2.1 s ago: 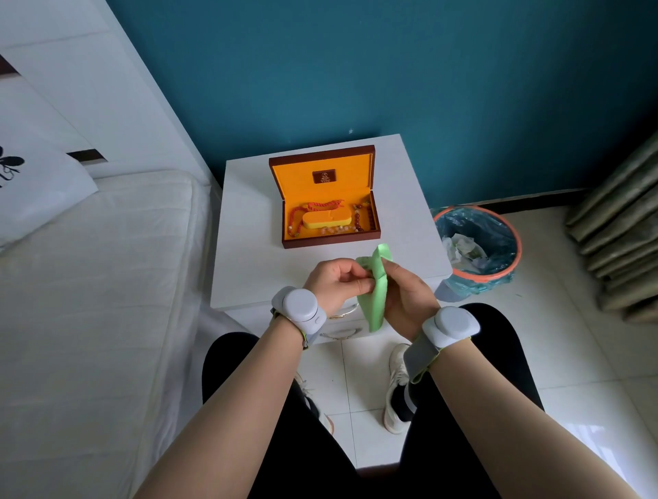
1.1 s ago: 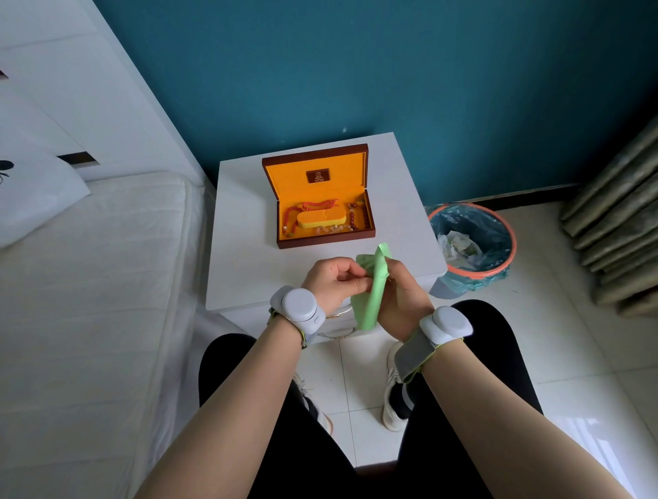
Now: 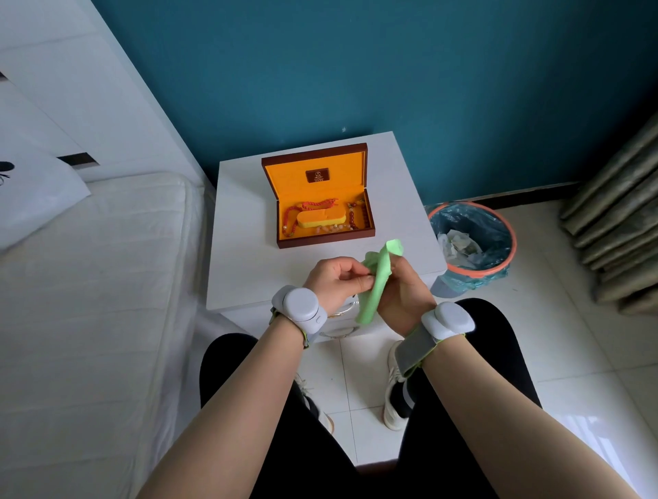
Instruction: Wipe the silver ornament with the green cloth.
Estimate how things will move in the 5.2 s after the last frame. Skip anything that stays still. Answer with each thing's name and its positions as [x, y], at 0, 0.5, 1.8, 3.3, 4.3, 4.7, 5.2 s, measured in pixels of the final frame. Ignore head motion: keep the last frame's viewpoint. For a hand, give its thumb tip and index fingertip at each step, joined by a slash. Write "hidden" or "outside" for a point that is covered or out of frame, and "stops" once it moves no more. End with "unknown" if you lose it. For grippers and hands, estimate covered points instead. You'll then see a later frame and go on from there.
green cloth: [376, 283] [378, 290] [380, 295] [382, 297] [387, 293] [382, 297] [389, 295]
left hand: [372, 280]/[370, 277] [382, 273]/[384, 271] [379, 279]/[381, 279] [384, 287]/[381, 285] [379, 286]/[382, 286] [374, 284]/[380, 284] [381, 286]/[383, 287]

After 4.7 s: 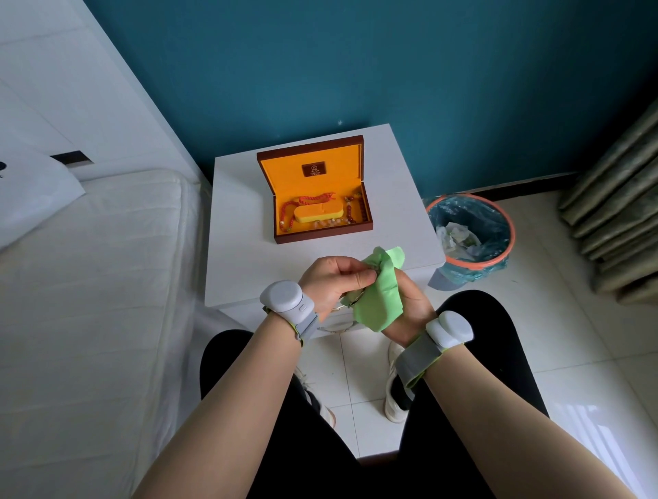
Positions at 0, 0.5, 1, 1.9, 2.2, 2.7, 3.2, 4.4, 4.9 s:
green cloth: [380, 290] [387, 288] [385, 288] [383, 288] [378, 291] [387, 285] [377, 290] [376, 285] [380, 266]
silver ornament bracelet: [375, 274] [382, 272] [379, 272] [376, 274] [371, 274] [377, 274] [366, 262] [369, 263] [363, 250]
left hand: [373, 277]/[378, 277] [379, 279]/[382, 280] [376, 278]/[378, 281] [375, 280]/[376, 283] [369, 277]/[373, 280] [374, 287]/[382, 282] [369, 277]/[373, 273] [369, 276]/[374, 270] [359, 265]/[364, 259]
right hand: [377, 259]/[359, 267] [380, 256]/[364, 262] [383, 255]/[366, 261] [377, 252]/[362, 268] [366, 264]/[353, 277] [381, 257]/[370, 274] [370, 266]/[359, 275] [381, 258]/[359, 265] [379, 263]/[367, 255]

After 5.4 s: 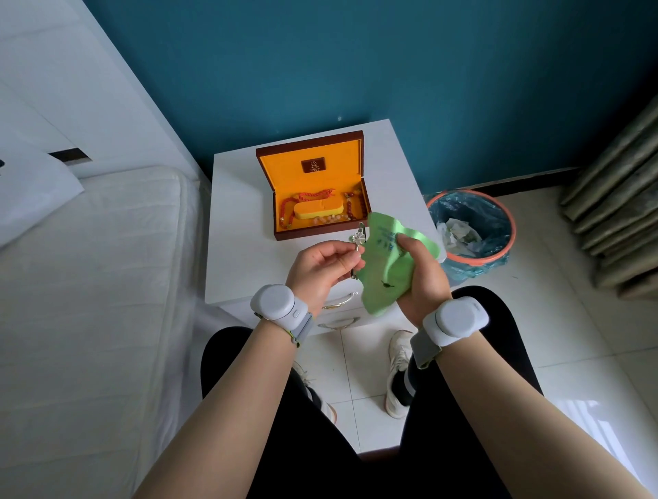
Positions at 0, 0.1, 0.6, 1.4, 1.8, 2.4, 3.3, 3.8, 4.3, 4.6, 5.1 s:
green cloth: [389, 263] [396, 267] [392, 279] [377, 291] [387, 287] stops
left hand: [355, 257]/[360, 251] [355, 257]/[361, 252] [355, 253]/[360, 249] [353, 260]/[358, 256] [360, 266]/[365, 261] [364, 269]/[370, 265] [363, 270]/[367, 264] stops
right hand: [393, 241]/[381, 234] [395, 242]/[380, 225] [395, 234]/[392, 233] [365, 272]/[363, 267] [375, 247]/[381, 248] [373, 250]/[378, 251] [374, 249]/[380, 247] [370, 250]/[376, 247] [377, 241]/[381, 241] [372, 249]/[377, 246] [371, 251]/[378, 249]

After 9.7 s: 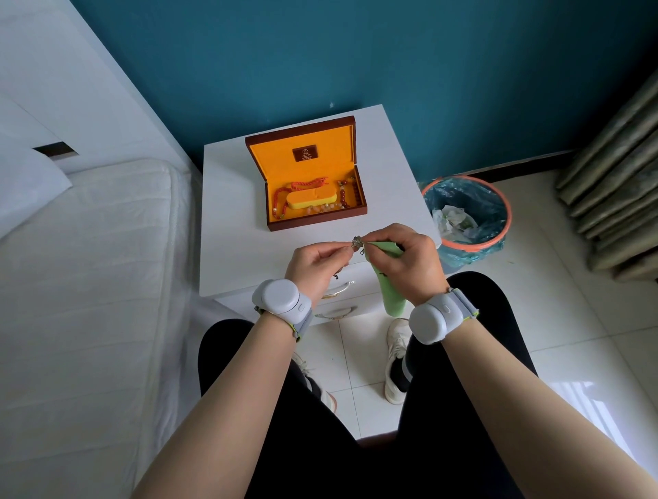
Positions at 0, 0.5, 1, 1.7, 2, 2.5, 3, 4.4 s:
green cloth: [389, 279] [388, 280] [388, 280] [390, 280] [391, 278] [394, 274] [379, 258] [384, 261]
right hand: [369, 247]/[361, 240] [364, 248]/[357, 241] [363, 249]/[355, 244] [366, 249]/[361, 243] [368, 245]/[363, 241] [390, 225]/[381, 216] [376, 244]/[375, 236] [367, 243]/[366, 236]

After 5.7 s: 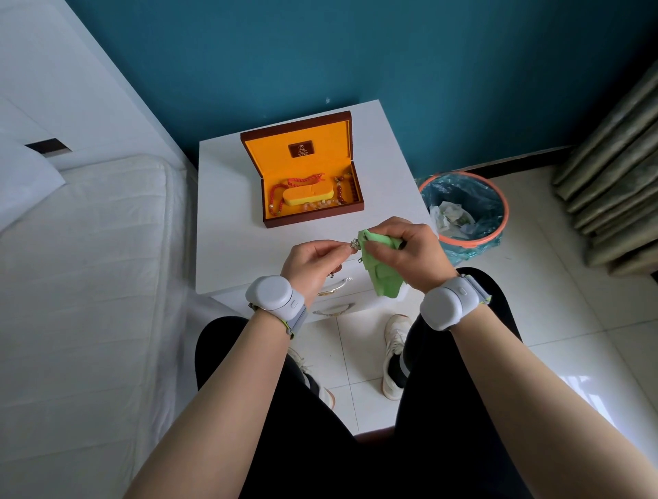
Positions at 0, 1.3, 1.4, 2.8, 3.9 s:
right hand: [366, 244]/[361, 236] [357, 234]/[366, 236] [355, 235]/[365, 238] [361, 233]/[370, 238] [365, 232]/[369, 230]

